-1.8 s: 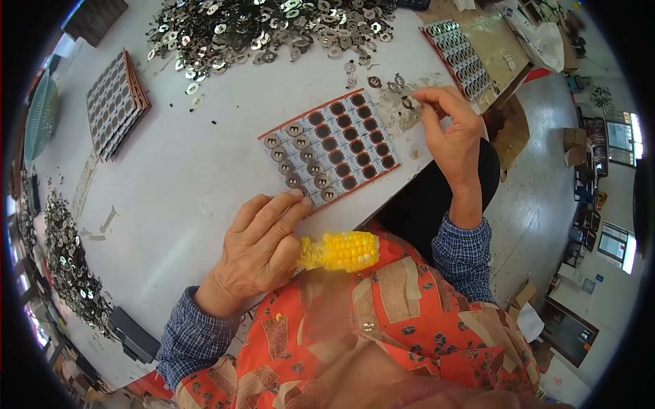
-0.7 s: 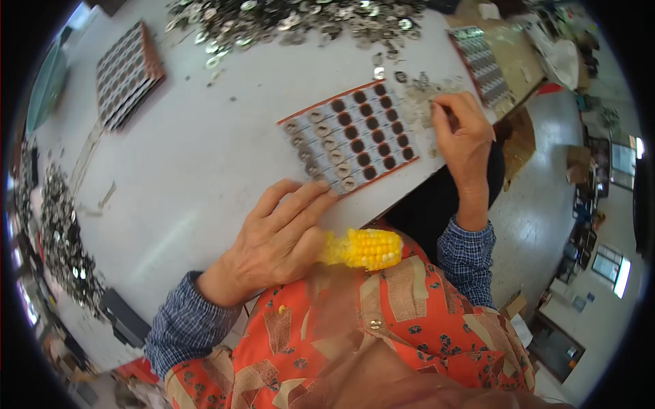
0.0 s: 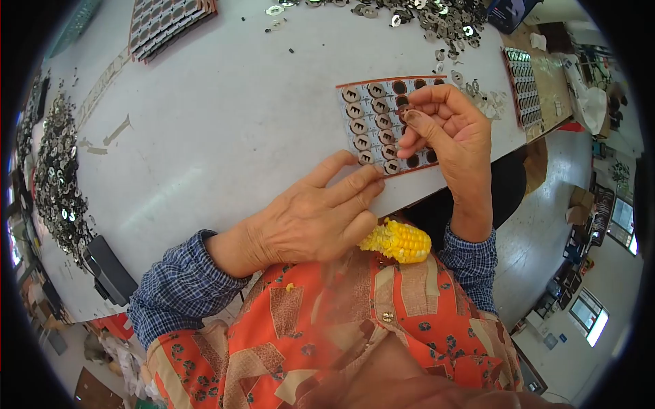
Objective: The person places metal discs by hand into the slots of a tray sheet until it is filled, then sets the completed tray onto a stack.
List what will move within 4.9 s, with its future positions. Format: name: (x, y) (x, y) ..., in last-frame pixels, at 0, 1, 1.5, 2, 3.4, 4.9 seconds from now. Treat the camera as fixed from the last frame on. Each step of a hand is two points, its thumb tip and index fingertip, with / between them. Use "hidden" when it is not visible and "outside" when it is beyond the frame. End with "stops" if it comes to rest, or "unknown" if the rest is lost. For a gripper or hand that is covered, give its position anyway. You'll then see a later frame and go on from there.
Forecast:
partly eaten corn cob: (397, 241) (407, 242) stops
red-edged tray sheet with round slots: (396, 125) (398, 119) (396, 117) (398, 118) (400, 126) (417, 132)
metal disc: (406, 110) (392, 141) (383, 146) (382, 147) (385, 143) (385, 143)
left hand: (350, 222)/(336, 224) (360, 229)/(354, 225) (370, 229)/(362, 221) (371, 227)/(362, 222) (367, 227)/(357, 223) (364, 231)/(358, 226)
right hand: (409, 112)/(408, 98) (400, 147)/(396, 137) (394, 146)/(388, 140) (393, 148)/(388, 144) (417, 138)/(406, 133) (449, 77)/(443, 62)

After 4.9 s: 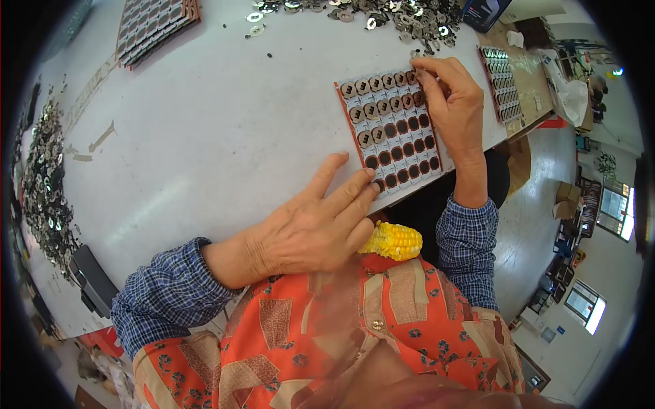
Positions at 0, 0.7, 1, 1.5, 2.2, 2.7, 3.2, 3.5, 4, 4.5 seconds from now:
partly eaten corn cob: (392, 240) (396, 246) (406, 243) (402, 236) (407, 233) stops
metal disc: hidden (434, 81) (426, 87) (390, 128) stops
metal disc: hidden hidden hidden hidden (450, 85) (446, 88) (429, 106) (434, 105) (405, 126) (401, 123)
left hand: (347, 232)/(340, 227) (350, 238)/(344, 234) (361, 235)/(352, 233) stops
right hand: (425, 75)/(419, 61) (450, 80)/(443, 65) (425, 93)/(424, 76) (394, 134)/(391, 125) (397, 139)/(392, 125) (450, 98)/(446, 86) (436, 114)/(432, 103) (433, 116)/(431, 100) (409, 134)/(405, 121) (407, 130)/(404, 121)

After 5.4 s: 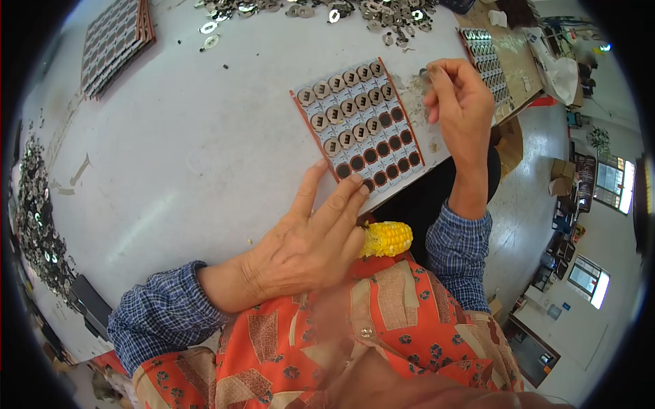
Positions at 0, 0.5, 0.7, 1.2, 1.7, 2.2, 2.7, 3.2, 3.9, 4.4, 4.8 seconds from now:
partly eaten corn cob: (386, 238) (386, 239) (385, 238) (385, 238) (387, 238) (391, 239) (386, 241) (388, 245) (386, 242) (387, 241) (392, 258)
metal disc: (425, 74) (419, 106) (421, 109) (385, 120) (384, 119) (373, 120) stops
metal disc: hidden hidden hidden hidden hidden hidden (415, 85) (418, 103) (387, 116) stops
left hand: (335, 242)/(327, 241) (333, 241)/(328, 240) (333, 241)/(328, 240) (332, 243)/(329, 240) (337, 243)/(329, 242) (339, 241)/(332, 236) (339, 243)/(329, 238) (344, 242)/(328, 242) (347, 240)/(332, 240) (346, 242)/(335, 240) (345, 251)/(334, 249)
right hand: (428, 72)/(425, 70) (432, 102)/(427, 89) (427, 110)/(422, 93) (395, 121)/(391, 113) (393, 123)/(389, 113) (416, 53)/(414, 41) (422, 79)/(422, 84) (421, 102)/(419, 91) (396, 117)/(392, 107) (409, 95)/(407, 82) (415, 68)/(409, 58)

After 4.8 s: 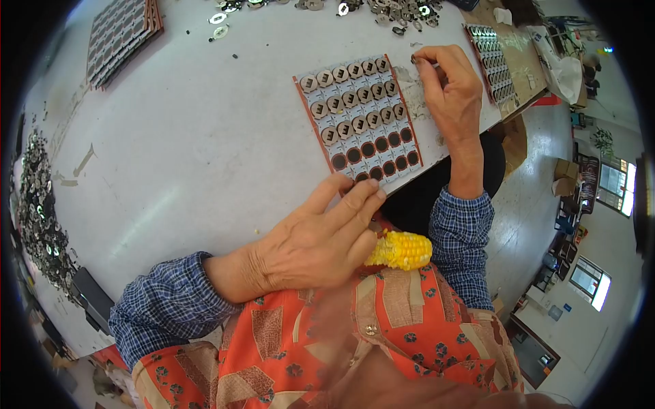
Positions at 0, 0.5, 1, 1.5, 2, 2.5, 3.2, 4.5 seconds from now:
partly eaten corn cob: (400, 249) (397, 263) (390, 254) (389, 253) (390, 251) stops
metal disc: (416, 59) (412, 94) (345, 157) (341, 158) (344, 157) stops
metal disc: hidden hidden hidden hidden hidden hidden (406, 32) (358, 146)
right hand: (423, 62)/(417, 52) (408, 97)/(407, 80) (353, 156)/(348, 143) (351, 158)/(348, 150) (349, 158)/(347, 152) (352, 159)/(343, 151) (403, 37)/(406, 31) (367, 146)/(358, 142)

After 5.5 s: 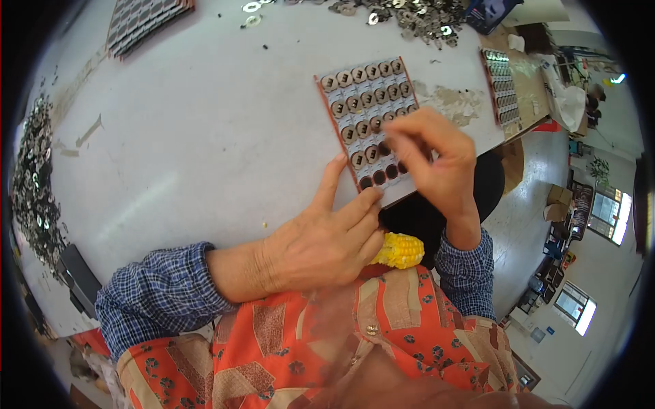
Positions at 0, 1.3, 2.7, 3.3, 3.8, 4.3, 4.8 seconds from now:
metal disc: hidden (440, 106) (388, 149) stops
metal disc: hidden hidden hidden (456, 116) (434, 109) (407, 146) (403, 145)
right hand: (394, 137)/(391, 127) (439, 103)/(438, 91) (446, 68)/(447, 59) (459, 116)/(460, 101) (444, 114)/(441, 104) (416, 145)/(414, 140) (413, 145)/(409, 137)

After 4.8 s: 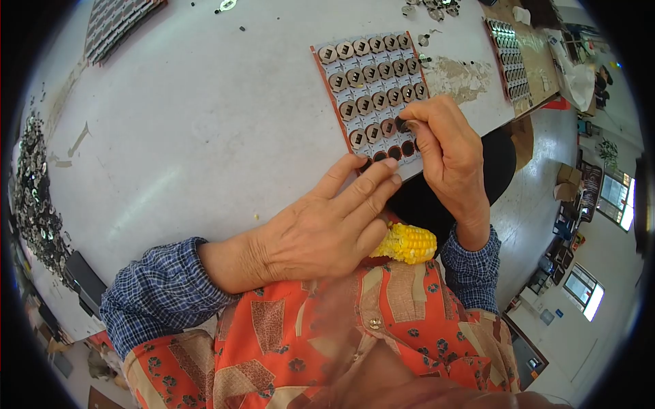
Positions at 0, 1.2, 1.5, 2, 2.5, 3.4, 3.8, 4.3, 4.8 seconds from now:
partly eaten corn cob: (406, 243) (402, 231) (402, 231) (400, 230) (407, 235) (407, 230) stops
metal disc: hidden (417, 63) (424, 53) (439, 71) (411, 118) stops
metal disc: hidden hidden hidden hidden hidden hidden hidden (442, 70) (426, 109)
left hand: (359, 235)/(350, 231) (353, 227)/(347, 219) (350, 229)/(345, 221) (352, 228)/(345, 221) (357, 224)/(346, 224) (361, 228)/(353, 219) stops
right hand: (415, 122)/(410, 113) (426, 68)/(428, 61) (427, 65)/(432, 49) (439, 75)/(438, 54) (416, 119)/(418, 109) (413, 125)/(413, 108) (424, 116)/(425, 97) (446, 71)/(443, 59) (428, 114)/(429, 103)

